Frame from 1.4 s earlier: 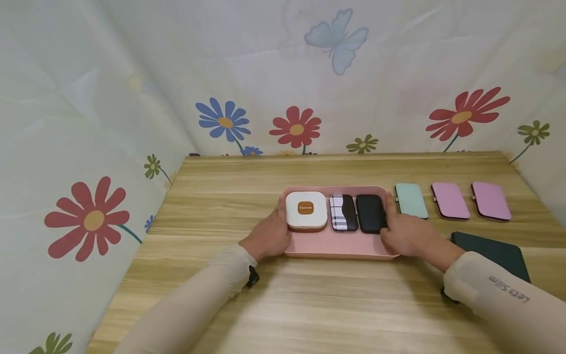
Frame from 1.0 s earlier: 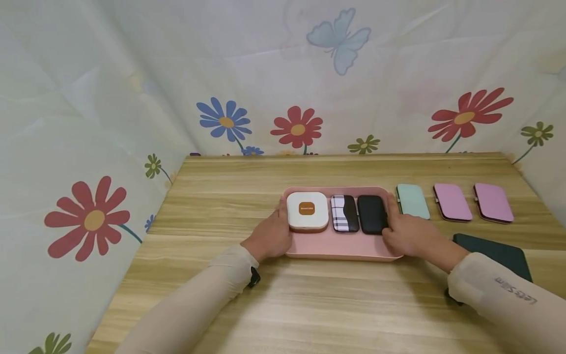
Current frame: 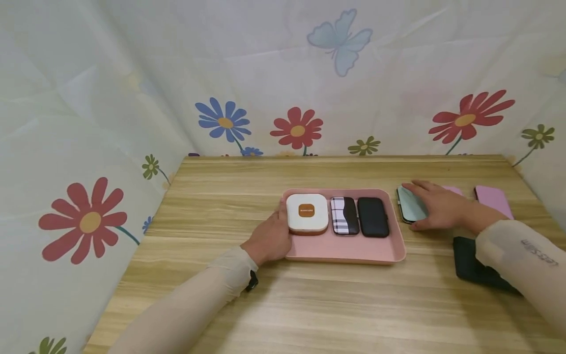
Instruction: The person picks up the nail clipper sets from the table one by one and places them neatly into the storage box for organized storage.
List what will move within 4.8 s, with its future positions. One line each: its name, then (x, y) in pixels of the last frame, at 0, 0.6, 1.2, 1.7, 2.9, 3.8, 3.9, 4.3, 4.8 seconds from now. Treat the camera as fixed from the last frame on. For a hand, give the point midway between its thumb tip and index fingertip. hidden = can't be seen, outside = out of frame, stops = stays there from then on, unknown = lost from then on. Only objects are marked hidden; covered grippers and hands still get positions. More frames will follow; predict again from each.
mint green nail clipper case: (412, 204) (415, 205) (415, 205) (411, 205) (385, 209) (376, 213) stops
right hand: (405, 205) (405, 206) (405, 205) (400, 205) (376, 210) (369, 215) stops

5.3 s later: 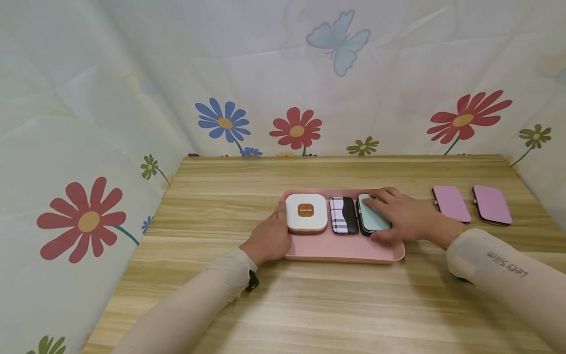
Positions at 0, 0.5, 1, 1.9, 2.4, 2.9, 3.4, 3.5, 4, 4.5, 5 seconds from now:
pink nail clipper case: (451, 204) (451, 204) (451, 204) (448, 204) (447, 204) (447, 203) (448, 205) (448, 206) (445, 207) (430, 208) (418, 205)
right hand: (366, 216) (367, 217) (373, 216) (414, 204) (429, 206) (431, 204) (434, 206) (434, 207) (433, 209) (415, 210) (405, 207)

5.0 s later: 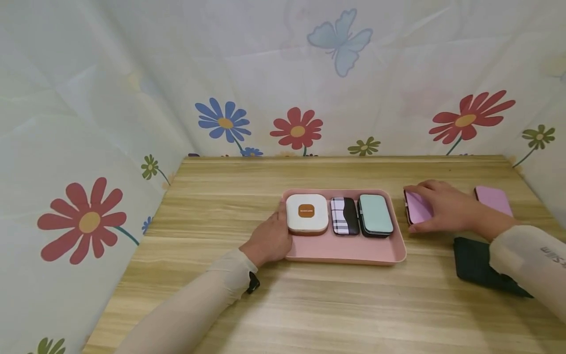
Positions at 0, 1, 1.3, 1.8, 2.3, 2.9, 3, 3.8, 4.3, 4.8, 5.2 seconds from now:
pink nail clipper case: (419, 206) (403, 197) (390, 198) (379, 197) (361, 204) (349, 213) (346, 213) stops
right hand: (406, 208) (390, 199) (379, 200) (369, 198) (352, 206) (339, 214) (337, 214) (333, 214) (336, 217) stops

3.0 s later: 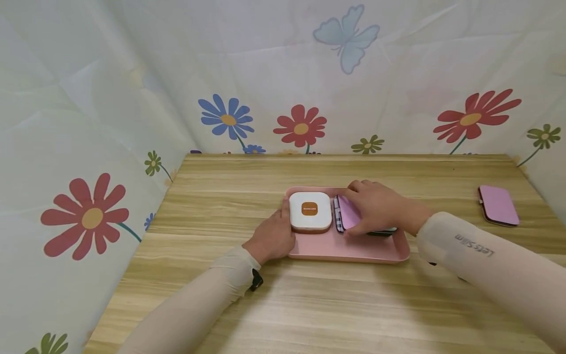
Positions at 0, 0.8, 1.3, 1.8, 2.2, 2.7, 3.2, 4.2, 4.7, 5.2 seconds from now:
right hand: (341, 212) (336, 212) (339, 215) (339, 218) (339, 220) (340, 221) (352, 212) (409, 194) (436, 194) (452, 196)

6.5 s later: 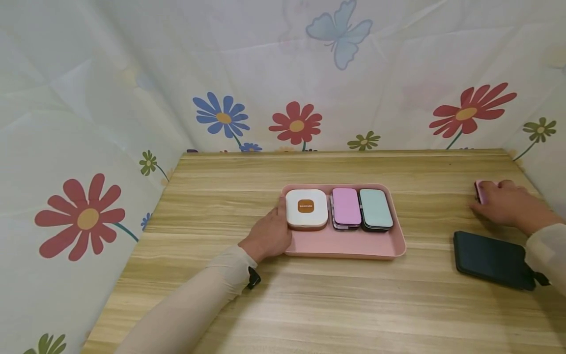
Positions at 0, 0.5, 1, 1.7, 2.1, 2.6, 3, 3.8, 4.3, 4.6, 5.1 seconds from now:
pink nail clipper case: (486, 193) hidden hidden (448, 196) (431, 195) (407, 193) (391, 195) (374, 199) (362, 201) stops

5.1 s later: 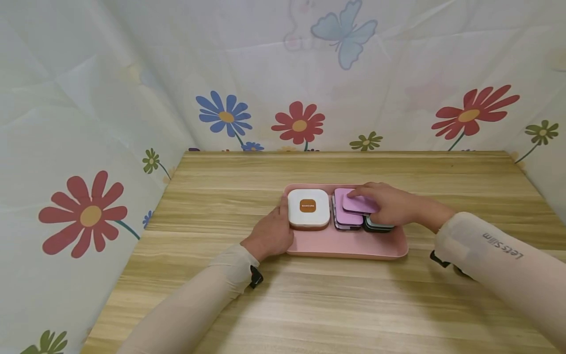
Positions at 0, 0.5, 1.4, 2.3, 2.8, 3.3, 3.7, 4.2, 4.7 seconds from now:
large dark green nail clipper case: (484, 265) (484, 265) (484, 265) (484, 265) (492, 264) (493, 265) (481, 257) (456, 232) (421, 218)
right hand: (361, 206) (364, 206) (392, 212) (438, 240) (472, 256) (477, 256) (466, 250) (443, 228) (415, 214)

